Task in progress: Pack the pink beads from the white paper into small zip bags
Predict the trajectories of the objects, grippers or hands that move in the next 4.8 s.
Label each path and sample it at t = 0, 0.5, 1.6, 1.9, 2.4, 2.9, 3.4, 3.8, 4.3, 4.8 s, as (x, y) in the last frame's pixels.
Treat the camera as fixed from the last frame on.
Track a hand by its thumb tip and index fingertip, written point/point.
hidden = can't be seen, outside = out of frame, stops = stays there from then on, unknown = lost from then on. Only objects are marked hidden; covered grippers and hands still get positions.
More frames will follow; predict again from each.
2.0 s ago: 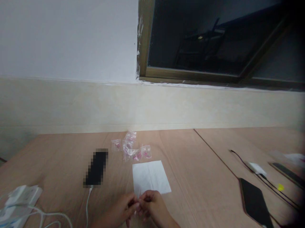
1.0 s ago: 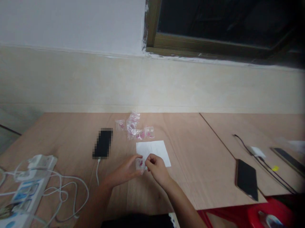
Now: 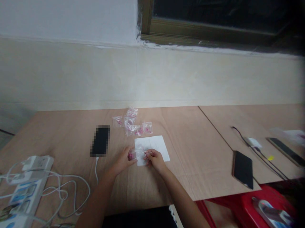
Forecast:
small clear zip bag: (138, 155) (141, 150) (141, 146) (142, 146) (142, 145) (141, 155) (140, 162) (142, 163) (141, 157) (142, 161)
left hand: (136, 160)/(134, 149) (135, 153)/(134, 146) (136, 146)/(137, 140) (137, 146)/(137, 140) (135, 149)/(134, 144) (139, 150)/(139, 153) (139, 154)/(137, 159) (141, 156)/(138, 162) (138, 154)/(134, 159) (139, 157)/(135, 163)
right hand: (145, 152)/(146, 154) (145, 150)/(147, 154) (147, 151)/(148, 154) (147, 151)/(149, 154) (149, 150)/(150, 151) (148, 153)/(148, 147) (144, 154)/(145, 158) (143, 155)/(145, 159) (148, 152)/(149, 155) (146, 151)/(147, 157)

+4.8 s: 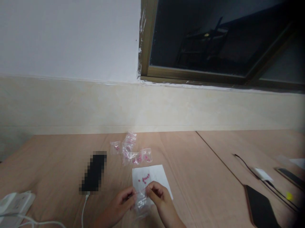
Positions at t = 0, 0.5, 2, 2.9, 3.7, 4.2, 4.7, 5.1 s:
small clear zip bag: (142, 203) (144, 205) (177, 163) (182, 173) stops
small clear zip bag: (127, 158) (127, 158) (127, 157) (138, 209) (138, 193) (139, 193) (139, 192) (137, 189)
left hand: (139, 195)/(134, 205) (144, 195)/(139, 203) (127, 161)/(126, 162) (141, 208)/(134, 212) (132, 195)/(139, 186) (140, 219)/(139, 185) (133, 197)/(135, 184) (133, 199)/(133, 183)
right hand: (146, 188)/(148, 196) (147, 189)/(149, 195) (172, 157)/(173, 156) (141, 205)/(143, 210) (143, 200)/(142, 202) (143, 196)/(145, 202) (146, 200)/(146, 190) (146, 190)/(146, 194)

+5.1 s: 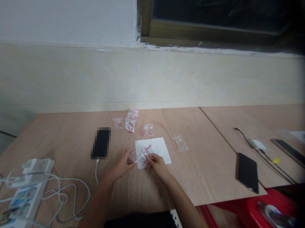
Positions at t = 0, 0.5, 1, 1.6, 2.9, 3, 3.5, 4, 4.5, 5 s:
small clear zip bag: (139, 156) (141, 155) (142, 155) (144, 152) (142, 173) (142, 175) (146, 170) (142, 173) (144, 171) (154, 164)
left hand: (135, 163)/(135, 152) (135, 156)/(132, 150) (137, 153)/(135, 159) (141, 148)/(140, 152) (140, 163)/(137, 168) (141, 163)/(138, 170) (139, 160)/(135, 167) (139, 164)/(135, 171) (140, 162)/(135, 169) (134, 157)/(133, 165)
right hand: (147, 157)/(147, 160) (148, 156)/(149, 160) (148, 156)/(149, 159) (149, 155)/(149, 157) (142, 162)/(145, 166) (140, 163)/(143, 166) (146, 159)/(150, 161) (143, 161)/(146, 165) (143, 160)/(148, 163) (158, 150)/(153, 153)

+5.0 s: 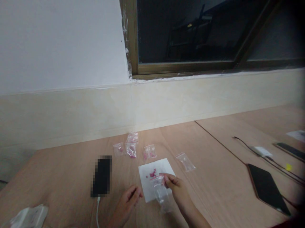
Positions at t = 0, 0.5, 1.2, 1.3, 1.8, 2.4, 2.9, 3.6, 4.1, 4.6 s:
small clear zip bag: (163, 193) (197, 172) (194, 173) stops
small clear zip bag: (147, 153) (147, 153) (147, 153) (144, 153) (138, 156) (145, 196) (144, 212) (145, 197) (143, 198) (144, 186)
left hand: (141, 188)/(141, 199) (139, 193)/(137, 203) (141, 192)/(139, 202) (142, 194)/(140, 205) (135, 189)/(135, 194) (146, 199)/(142, 207) (148, 210)/(140, 217) (139, 201)/(146, 187) (147, 209)/(143, 190) (145, 195)/(141, 181)
right hand: (165, 174)/(161, 180) (181, 154)/(183, 149) (153, 148)/(153, 147) (150, 147)/(152, 146) (144, 155)/(143, 154) (149, 194)/(151, 191) (142, 210)/(148, 218) (152, 202)/(156, 208) (152, 194)/(155, 200) (151, 186)/(153, 191)

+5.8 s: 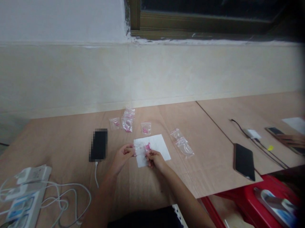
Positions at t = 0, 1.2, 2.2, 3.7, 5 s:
small clear zip bag: (141, 150) (145, 158) (138, 165) (144, 163) (182, 143)
left hand: (136, 151)/(134, 147) (129, 159)/(129, 157) (133, 160)/(131, 166) (137, 158)/(136, 164) unknown

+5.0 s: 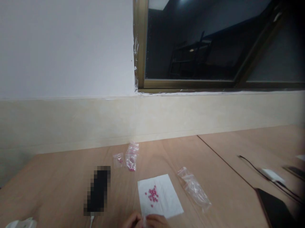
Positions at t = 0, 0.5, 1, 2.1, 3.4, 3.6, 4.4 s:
small clear zip bag: hidden (142, 227) outside (146, 212) (151, 198) (153, 195) (157, 194)

